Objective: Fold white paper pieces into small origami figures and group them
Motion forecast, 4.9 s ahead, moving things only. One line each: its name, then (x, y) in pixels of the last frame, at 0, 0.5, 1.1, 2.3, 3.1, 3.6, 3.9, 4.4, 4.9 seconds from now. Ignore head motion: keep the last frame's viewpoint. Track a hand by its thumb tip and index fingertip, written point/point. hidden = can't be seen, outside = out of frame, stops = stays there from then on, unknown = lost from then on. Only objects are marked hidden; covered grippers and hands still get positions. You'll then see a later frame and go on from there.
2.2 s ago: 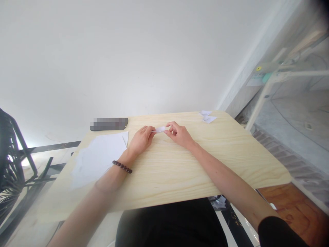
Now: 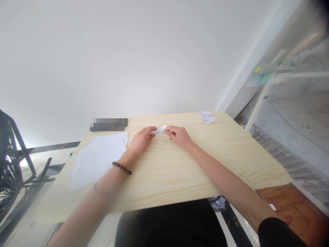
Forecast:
folded white origami paper: (160, 130) (159, 130) (155, 134) (152, 142) (153, 144) (152, 144) stops
left hand: (155, 136)/(157, 130) (156, 134)/(156, 129) (158, 134)/(158, 131) (157, 135)/(157, 138) (159, 137)/(158, 139) (159, 137)/(158, 140) (160, 139)/(159, 141) stops
right hand: (166, 133)/(164, 133) (167, 132)/(164, 131) (166, 132)/(163, 131) (165, 137)/(159, 136) (164, 138)/(165, 143) (164, 140)/(165, 143) stops

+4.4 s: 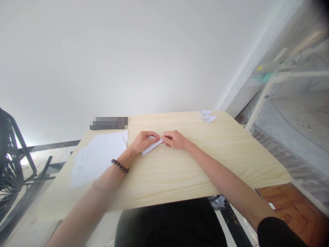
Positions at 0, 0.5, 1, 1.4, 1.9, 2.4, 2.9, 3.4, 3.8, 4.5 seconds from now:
folded white origami paper: (153, 145) (153, 145) (153, 145) (153, 145) (153, 145) (152, 146) (154, 144) (159, 134) (162, 130) (162, 130)
left hand: (160, 139)/(160, 141) (161, 139)/(160, 141) (160, 139)/(160, 141) (160, 139)/(160, 141) (160, 139)/(160, 141) (160, 139)/(160, 141) (159, 137)/(160, 139) (158, 136)/(158, 128) (157, 134)/(156, 131) (157, 133)/(156, 131)
right hand: (164, 139)/(164, 144) (165, 140)/(164, 144) (164, 139)/(165, 145) (165, 140)/(165, 145) (165, 140)/(164, 145) (165, 141)/(164, 145) (166, 138)/(167, 142) (166, 134)/(166, 136) (168, 130)/(167, 127) (168, 133)/(168, 130)

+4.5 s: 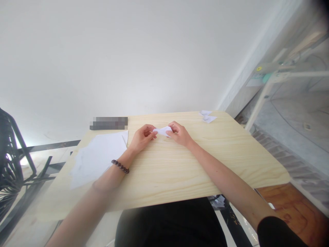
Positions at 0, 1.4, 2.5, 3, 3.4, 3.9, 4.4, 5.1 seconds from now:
right hand: (168, 133)/(168, 130) (165, 136)/(163, 136) (164, 134)/(162, 133) stops

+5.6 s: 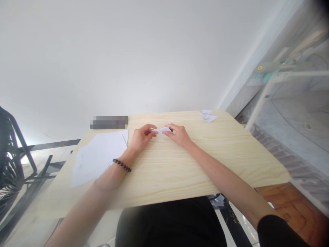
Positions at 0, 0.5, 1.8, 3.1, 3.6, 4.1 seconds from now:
left hand: (157, 133)/(157, 129) (157, 132)/(156, 132) (154, 130)/(153, 128) (156, 133)/(157, 134) (156, 134)/(156, 135) (156, 133)/(156, 139)
right hand: (164, 132)/(163, 130) (164, 134)/(166, 137) (167, 129)/(167, 134) (169, 128)/(169, 135) (167, 130)/(169, 137) (166, 131)/(168, 139)

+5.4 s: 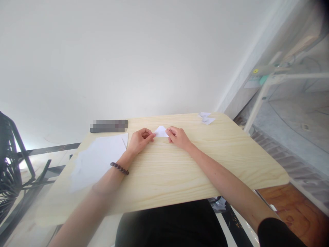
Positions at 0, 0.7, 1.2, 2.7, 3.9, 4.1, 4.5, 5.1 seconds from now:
folded white origami paper: (161, 132) (160, 133) (160, 134) (161, 128) (160, 137) (160, 138) (159, 139) (157, 144)
left hand: (155, 134)/(152, 136) (156, 137)/(155, 138) (157, 139)/(157, 142) (155, 136)/(155, 144) (157, 139)/(156, 148) (157, 139)/(155, 148) (158, 139)/(157, 146) (157, 138)/(157, 140)
right hand: (167, 132)/(166, 136) (167, 132)/(165, 135) (167, 131)/(166, 135) (171, 126)/(170, 134) (166, 133)/(166, 138) (165, 135)/(165, 139) (164, 137)/(163, 140) (164, 140)/(162, 141)

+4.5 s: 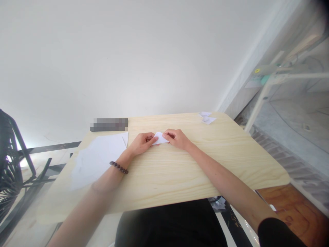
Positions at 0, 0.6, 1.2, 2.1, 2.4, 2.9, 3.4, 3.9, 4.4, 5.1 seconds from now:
folded white origami paper: (160, 139) (158, 143) (159, 135) (159, 130) (159, 129) (159, 136) (159, 136) (160, 136) (163, 136) (164, 136)
left hand: (158, 138)/(158, 145) (157, 137)/(158, 139) (154, 132)/(159, 140) (156, 134)/(158, 138) (156, 135)/(158, 139) (156, 134)/(157, 127) (155, 134)/(155, 132) (156, 136)/(157, 132) (158, 138)/(159, 131) (158, 138)/(158, 135)
right hand: (164, 136)/(163, 139) (164, 139)/(163, 141) (166, 133)/(164, 135) (167, 132)/(167, 138) (168, 131)/(168, 137) (166, 134)/(170, 140) (165, 139)/(164, 139) stops

